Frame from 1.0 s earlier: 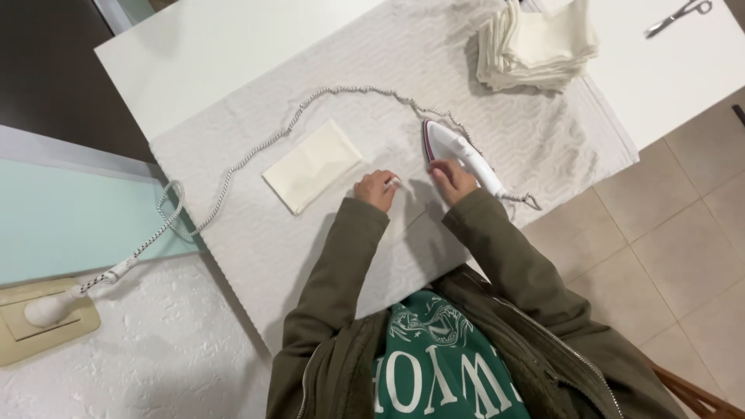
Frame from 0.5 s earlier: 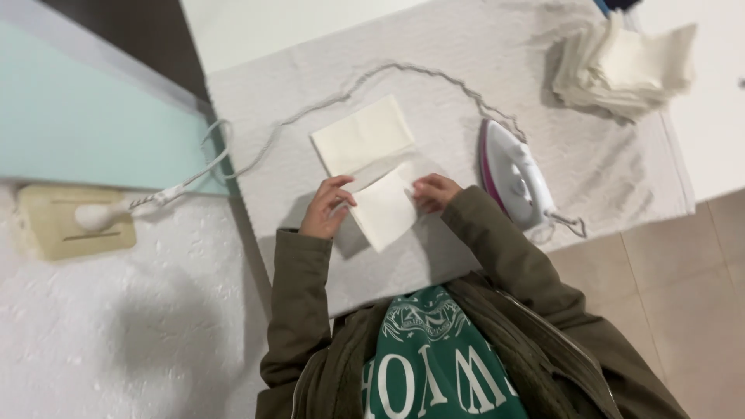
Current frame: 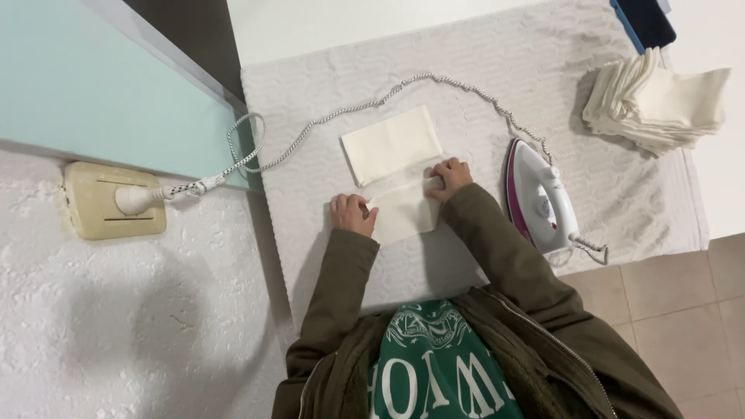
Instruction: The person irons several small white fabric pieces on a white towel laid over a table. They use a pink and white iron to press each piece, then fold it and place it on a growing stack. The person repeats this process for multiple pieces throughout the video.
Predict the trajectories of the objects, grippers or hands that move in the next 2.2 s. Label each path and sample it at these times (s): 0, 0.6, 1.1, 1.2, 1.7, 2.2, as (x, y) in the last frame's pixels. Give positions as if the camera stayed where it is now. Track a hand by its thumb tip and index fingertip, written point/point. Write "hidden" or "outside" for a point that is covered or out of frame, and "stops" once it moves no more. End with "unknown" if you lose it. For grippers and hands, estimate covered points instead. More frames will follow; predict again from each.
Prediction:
small white fabric piece: (403, 209) (380, 92) (395, 85) (395, 86) (451, 116) (451, 116)
small white fabric piece: (683, 99) (683, 99) (683, 99) (683, 99) (703, 54) (702, 36)
left hand: (376, 211)/(361, 200) (349, 112)/(325, 92) (353, 124)/(350, 97) (346, 129)/(339, 100) (335, 150)/(306, 112) (369, 155)/(357, 130)
right hand: (428, 195)/(431, 176) (411, 95)/(420, 78) (422, 105)/(427, 87) (438, 105)/(449, 72) (620, 56)/(648, 54) (697, 47)/(703, 50)

